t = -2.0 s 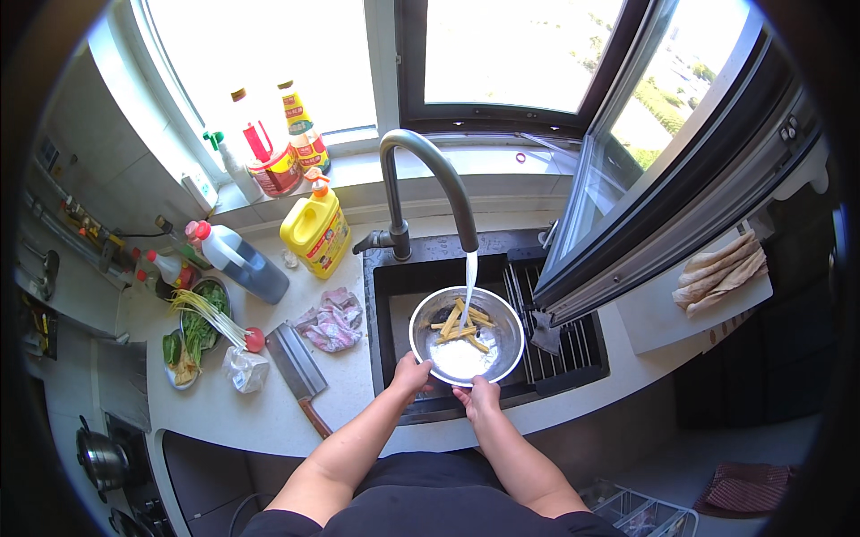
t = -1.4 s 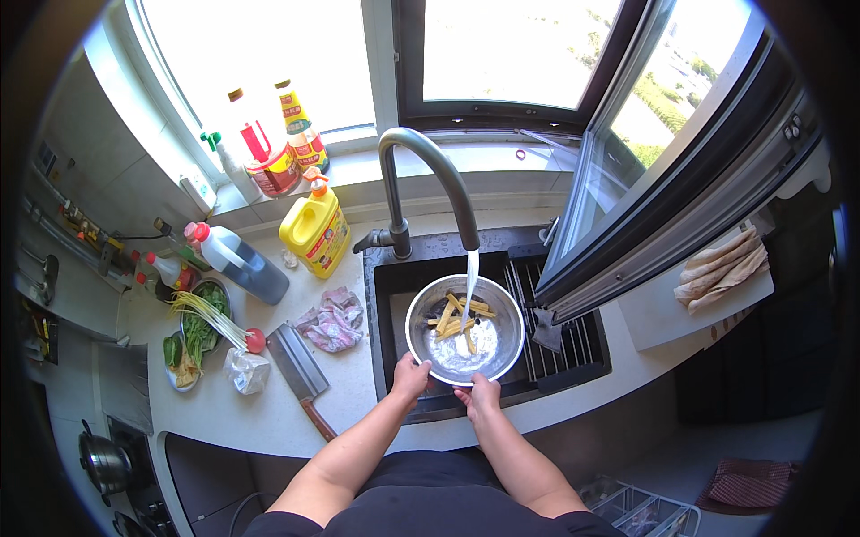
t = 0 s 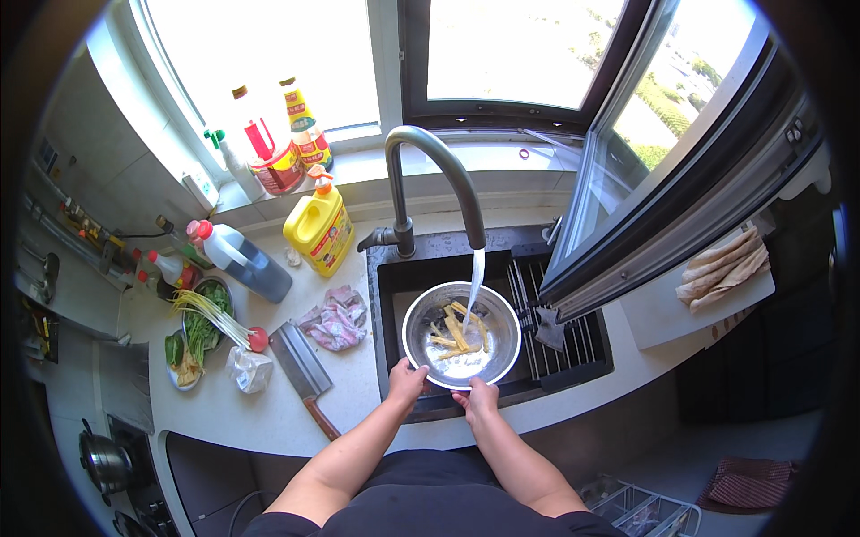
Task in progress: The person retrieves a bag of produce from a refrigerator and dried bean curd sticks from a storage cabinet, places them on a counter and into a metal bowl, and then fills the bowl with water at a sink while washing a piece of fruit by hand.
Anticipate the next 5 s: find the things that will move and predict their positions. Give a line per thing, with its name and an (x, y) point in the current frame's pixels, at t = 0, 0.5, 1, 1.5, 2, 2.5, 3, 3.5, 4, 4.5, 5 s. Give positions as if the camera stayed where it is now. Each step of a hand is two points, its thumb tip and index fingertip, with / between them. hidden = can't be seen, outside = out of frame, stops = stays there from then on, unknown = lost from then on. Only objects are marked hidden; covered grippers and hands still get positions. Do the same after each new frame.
metal bowl with bean curd sticks: (461, 336) (463, 329) (468, 329) (473, 334) (523, 377) (513, 367) (480, 372) (433, 355) (275, 394) (158, 421) (139, 393)
left hand: (427, 367)/(424, 363) (371, 270)/(350, 260) (358, 242)/(356, 244) (389, 282)/(387, 287) (468, 325)/(470, 326) (399, 287)/(376, 272) (383, 283)/(372, 274) (401, 388)/(408, 387) (289, 438)/(295, 429) (184, 455)/(188, 446) (158, 424)/(160, 419)
right hand: (471, 379)/(467, 377) (476, 375)/(471, 374) (481, 377)/(475, 376) (487, 381)/(481, 382) (531, 428)/(525, 425) (520, 417)/(513, 417) (501, 417)/(493, 416) (471, 396)/(464, 399) (338, 430)/(337, 413) (196, 439)/(198, 430) (166, 403)/(168, 397)

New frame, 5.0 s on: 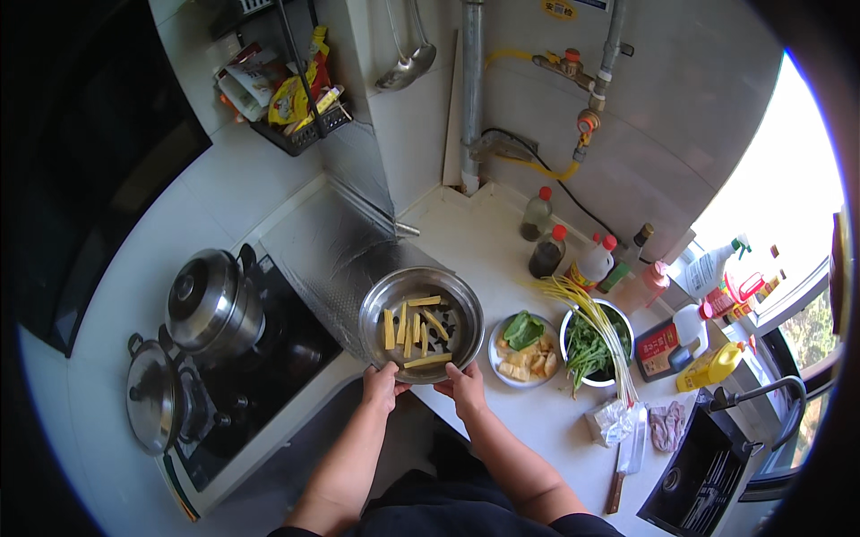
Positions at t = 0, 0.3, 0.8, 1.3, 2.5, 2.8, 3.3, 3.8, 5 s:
metal bowl with bean curd sticks: (421, 324) (423, 307) stops
red tomato: (628, 403) (628, 403) (628, 403) (628, 403) (635, 418) (685, 455) (710, 470) (704, 466) (696, 471)
left hand: (396, 365)/(399, 358) (395, 343)/(395, 342) (401, 349)/(399, 347) (551, 428)/(550, 418) (602, 429)/(610, 414) (665, 446)/(682, 429) (703, 413)/(712, 394) (700, 451)/(694, 461) (697, 464)/(681, 472)
right hand: (450, 365)/(451, 357) (444, 345)/(448, 341) (459, 364)/(466, 359) (594, 438)/(590, 434) (616, 423)/(643, 407) (671, 449)/(679, 450) (714, 462)/(701, 463) (703, 461)/(697, 458) (692, 465)/(687, 464)

